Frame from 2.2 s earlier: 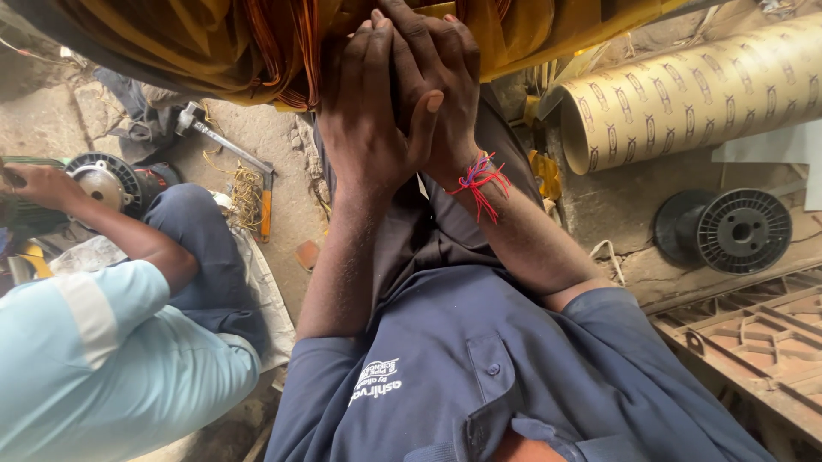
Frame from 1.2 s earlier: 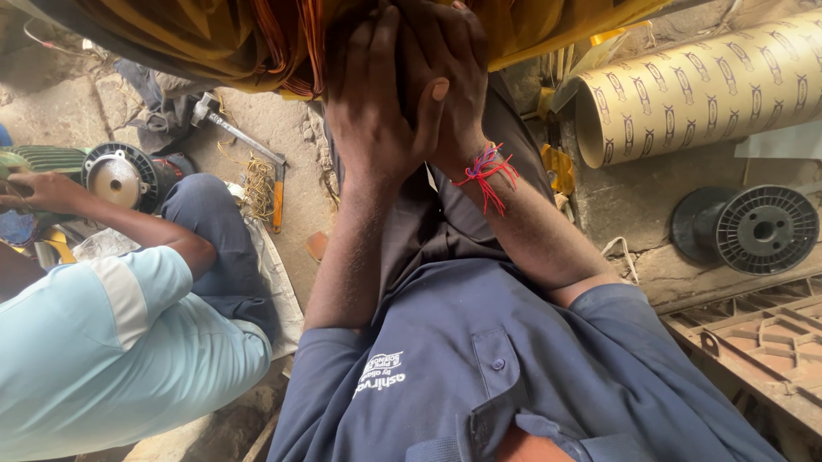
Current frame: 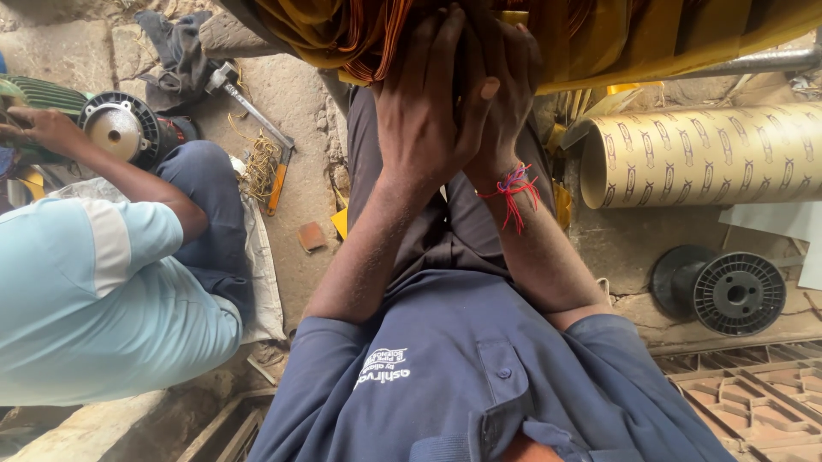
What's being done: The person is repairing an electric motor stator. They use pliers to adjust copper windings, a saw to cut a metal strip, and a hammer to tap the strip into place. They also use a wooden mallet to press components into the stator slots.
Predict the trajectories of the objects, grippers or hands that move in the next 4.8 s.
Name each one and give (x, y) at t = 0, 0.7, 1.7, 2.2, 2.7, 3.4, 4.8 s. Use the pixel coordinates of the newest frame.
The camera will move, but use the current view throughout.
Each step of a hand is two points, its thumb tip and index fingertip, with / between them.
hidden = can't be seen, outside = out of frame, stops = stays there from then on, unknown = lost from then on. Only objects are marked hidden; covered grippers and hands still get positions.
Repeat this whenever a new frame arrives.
left hand: (493, 84)/(451, 14) (494, 78)/(453, 17) (490, 76)/(455, 24) (489, 77)/(459, 37) (473, 69)/(460, 52) (479, 54)/(471, 51) (476, 61)/(472, 42)
right hand: (448, 60)/(465, 9) (441, 64)/(467, 15) (445, 69)/(468, 22) (449, 74)/(465, 33) (462, 70)/(475, 38) (509, 68)/(523, 45) (504, 69)/(516, 38)

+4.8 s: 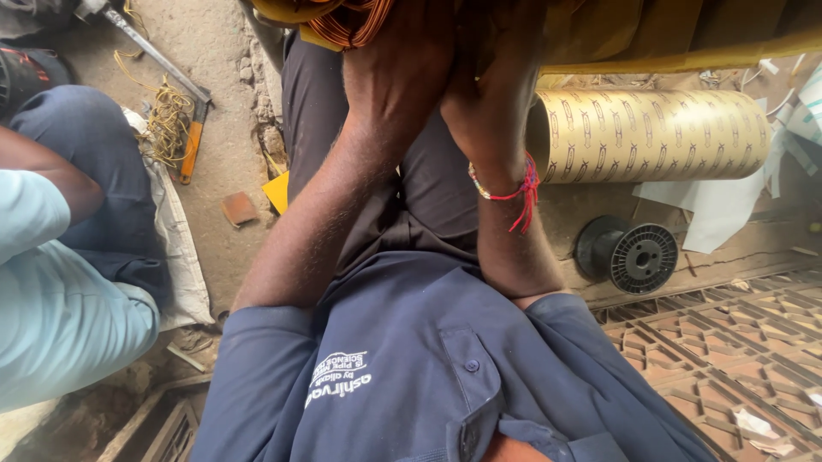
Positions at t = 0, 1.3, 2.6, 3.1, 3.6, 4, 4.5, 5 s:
left hand: (435, 21)/outside (430, 10)/outside (442, 22)/outside (430, 24)/outside (439, 31)/(431, 14) (437, 28)/(427, 21) stops
right hand: (466, 34)/outside (468, 63)/outside (464, 33)/outside (464, 40)/outside (465, 43)/outside (470, 42)/(509, 12) stops

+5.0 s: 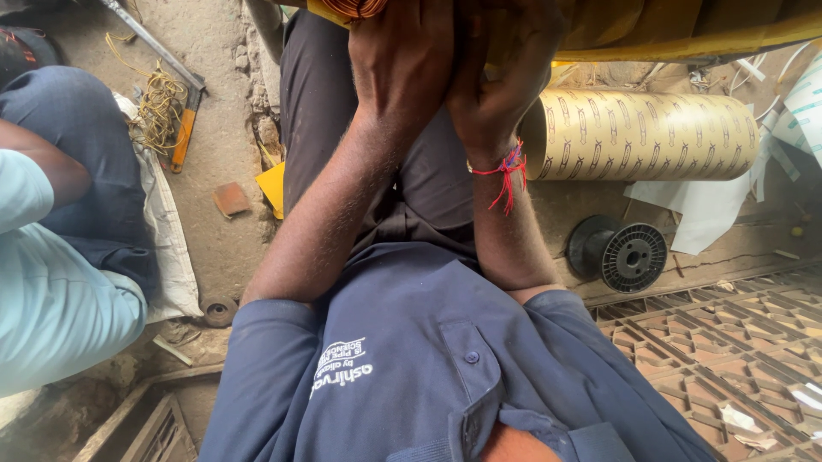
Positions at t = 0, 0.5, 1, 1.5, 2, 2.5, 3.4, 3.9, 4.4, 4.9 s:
left hand: (438, 13)/outside (441, 20)/(433, 15) (443, 19)/(435, 25) (458, 16)/(438, 20) (453, 14)/(437, 18) (463, 11)/(439, 10) (456, 7)/outside outside outside outside
right hand: (480, 26)/outside (481, 30)/outside (496, 28)/(542, 14) (489, 27)/(534, 9) (492, 27)/outside (491, 31)/(536, 3) (494, 13)/outside (492, 12)/outside (497, 9)/outside (497, 6)/outside

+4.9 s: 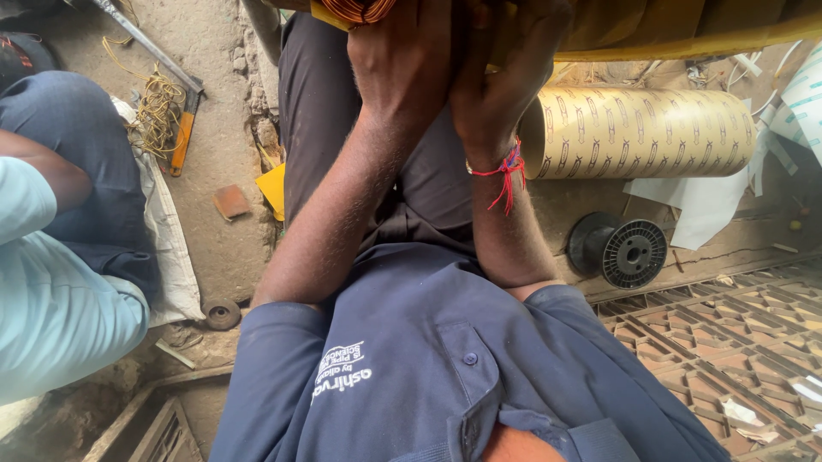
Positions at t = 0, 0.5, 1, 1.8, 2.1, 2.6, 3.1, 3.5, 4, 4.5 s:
left hand: (456, 7)/outside (462, 13)/outside (460, 7)/(445, 3) (458, 10)/(452, 5) outside outside outside outside outside outside
right hand: (486, 15)/outside (485, 18)/outside (485, 21)/outside (497, 24)/outside outside outside outside outside outside outside

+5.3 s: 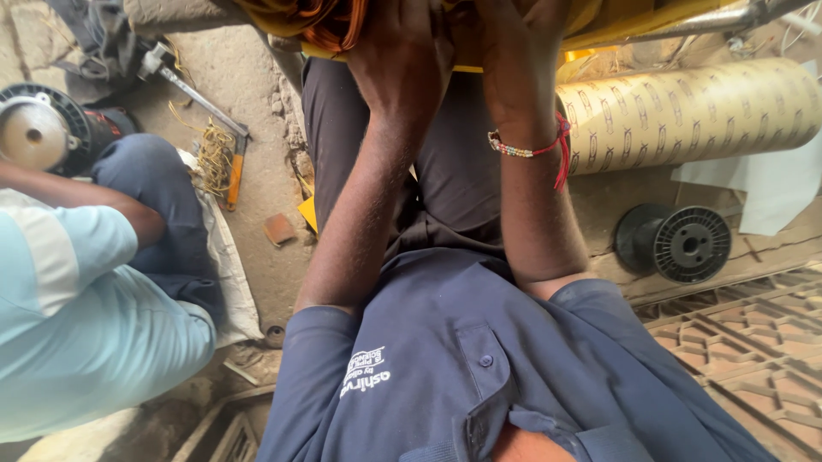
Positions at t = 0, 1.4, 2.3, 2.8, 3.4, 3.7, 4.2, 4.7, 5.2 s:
left hand: (432, 15)/outside (434, 6)/outside (429, 11)/(412, 6) outside (432, 8)/(414, 13) (435, 24)/(420, 24) (443, 49)/(419, 22) (428, 42)/(430, 49) (425, 30)/(426, 43)
right hand: outside outside (482, 7)/(503, 49) (476, 1)/(476, 23) (483, 7)/(495, 43) (492, 5)/(501, 28) (512, 6)/(519, 25) (512, 9)/(525, 20) (511, 4)/(527, 3)

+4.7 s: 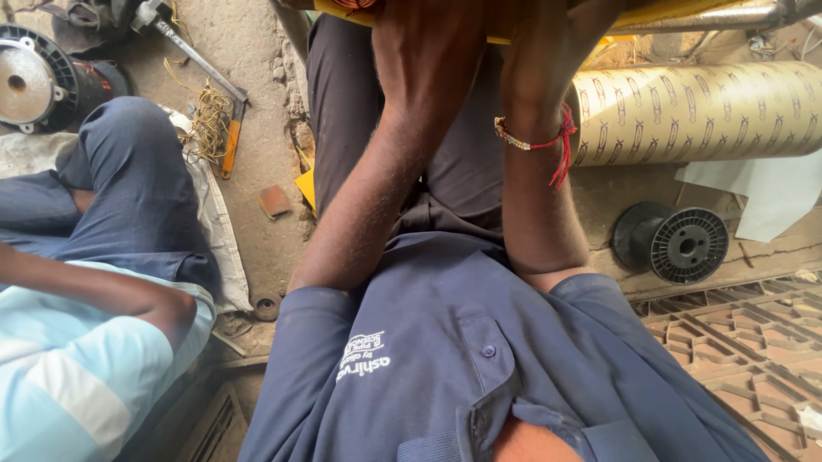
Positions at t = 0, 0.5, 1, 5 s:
left hand: (452, 6)/(454, 14) outside/(450, 7) outside/(447, 8) outside

